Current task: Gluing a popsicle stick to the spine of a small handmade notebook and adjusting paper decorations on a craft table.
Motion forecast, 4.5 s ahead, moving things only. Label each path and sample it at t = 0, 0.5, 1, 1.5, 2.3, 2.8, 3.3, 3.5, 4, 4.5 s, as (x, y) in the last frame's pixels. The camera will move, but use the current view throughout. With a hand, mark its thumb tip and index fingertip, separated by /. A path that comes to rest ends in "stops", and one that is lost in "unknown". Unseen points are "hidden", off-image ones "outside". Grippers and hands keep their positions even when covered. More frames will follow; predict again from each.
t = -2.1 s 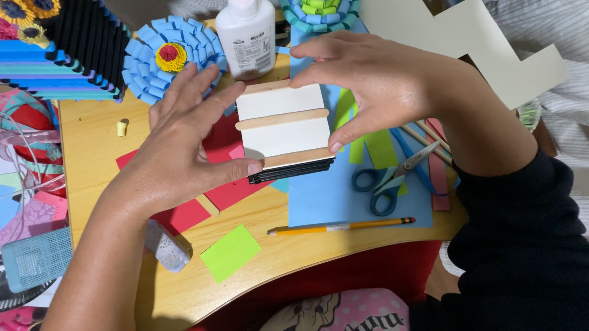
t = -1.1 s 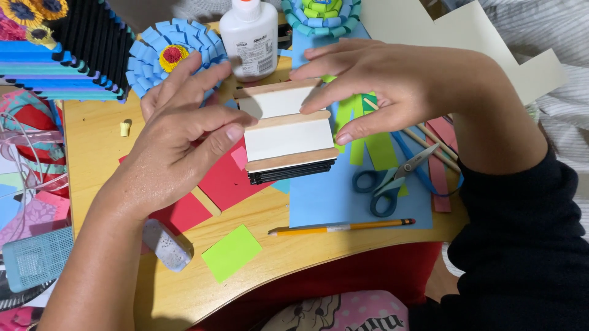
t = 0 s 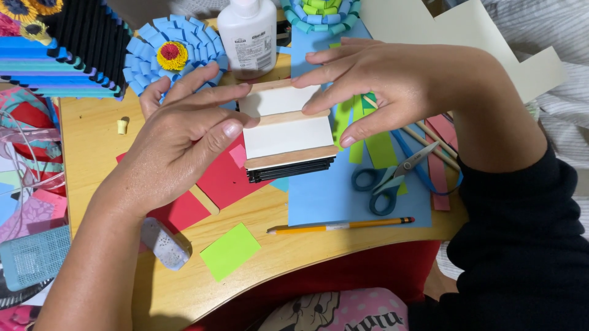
left hand: (234, 124)/(255, 129) (233, 123)/(255, 130) (236, 127)/(253, 136) (243, 141)/(257, 120) (259, 161)/(250, 76) (258, 165)/(258, 96) (259, 166)/(263, 114) (258, 166)/(264, 117) (259, 169)/(267, 133) (257, 167)/(266, 136)
right hand: (346, 142)/(306, 120) (347, 141)/(305, 119) (352, 144)/(305, 119) (350, 140)/(306, 115) (328, 145)/(280, 70) (337, 152)/(287, 104) (334, 152)/(292, 120) (336, 154)/(293, 119) (340, 152)/(296, 126) (338, 150)/(296, 128)

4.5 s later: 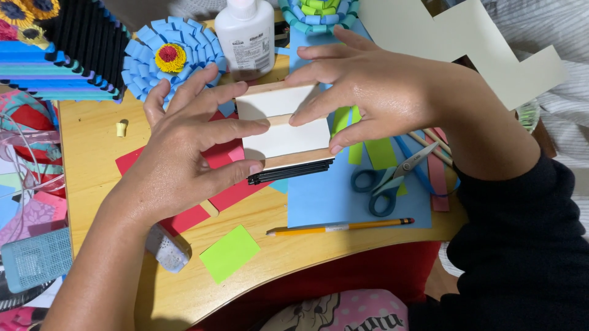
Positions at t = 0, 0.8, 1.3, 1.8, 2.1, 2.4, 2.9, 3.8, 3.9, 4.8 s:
left hand: (256, 166)/(265, 135) (256, 161)/(265, 131) (256, 161)/(265, 131) (255, 162)/(265, 132) (255, 163)/(266, 133) (256, 162)/(266, 132) (256, 162)/(266, 133) (256, 162)/(267, 132) (256, 162)/(267, 132) (207, 99)/(217, 84)
right hand: (337, 149)/(296, 127) (339, 149)/(297, 126) (338, 149)/(297, 126) (338, 149)/(297, 127) (339, 149)/(298, 127) (339, 149)/(297, 127) (338, 149)/(297, 127) (339, 148)/(297, 126) (339, 149)/(297, 125) (366, 58)/(328, 41)

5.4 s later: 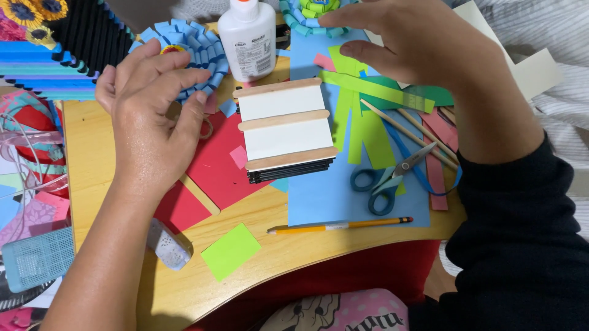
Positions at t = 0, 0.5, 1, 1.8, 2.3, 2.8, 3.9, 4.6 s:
teal, blue and green paper flower: (317, 6) (317, 6) (317, 6) (317, 6) (317, 6) (317, 6) (315, 7) (323, 27)
right hand: (347, 45)/(323, 20) (337, 45)/(318, 16) (340, 46)/(320, 19) (361, 26)/(345, 15) unknown

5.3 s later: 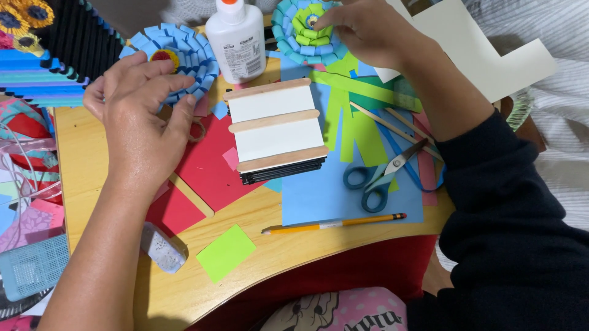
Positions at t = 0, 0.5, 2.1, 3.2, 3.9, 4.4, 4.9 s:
teal, blue and green paper flower: (312, 26) (312, 25) (300, 36) outside (288, 7) (289, 12) (291, 13)
left hand: (191, 97)/(191, 82) (191, 96)/(190, 81) (191, 99)/(190, 83) outside (280, 35)/outside (277, 36)/outside (278, 38)/outside
right hand: (334, 29)/(319, 24) (336, 9)/(339, 18) (304, 30)/(302, 15) outside (307, 19)/outside (294, 31)/outside (285, 36)/outside

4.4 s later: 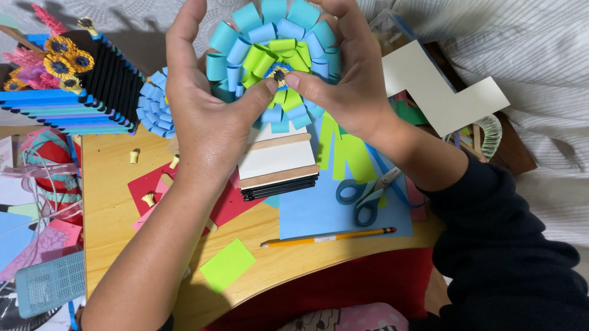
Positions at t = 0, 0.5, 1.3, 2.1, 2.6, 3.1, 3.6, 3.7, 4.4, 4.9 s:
left hand: (272, 78)/(204, 2) (273, 79)/(208, 4) (275, 79)/(212, 7) (255, 71)/(215, 12) (266, 74)/(214, 9) (269, 78)/(217, 12) stops
right hand: (285, 76)/(303, 22) (278, 79)/(295, 16) (273, 81)/(291, 23) (276, 83)/(292, 22) (276, 84)/(291, 22) (275, 81)/(288, 18) (289, 75)/(293, 19) (280, 80)/(290, 19) (281, 80)/(290, 26) (277, 87)/(288, 23)

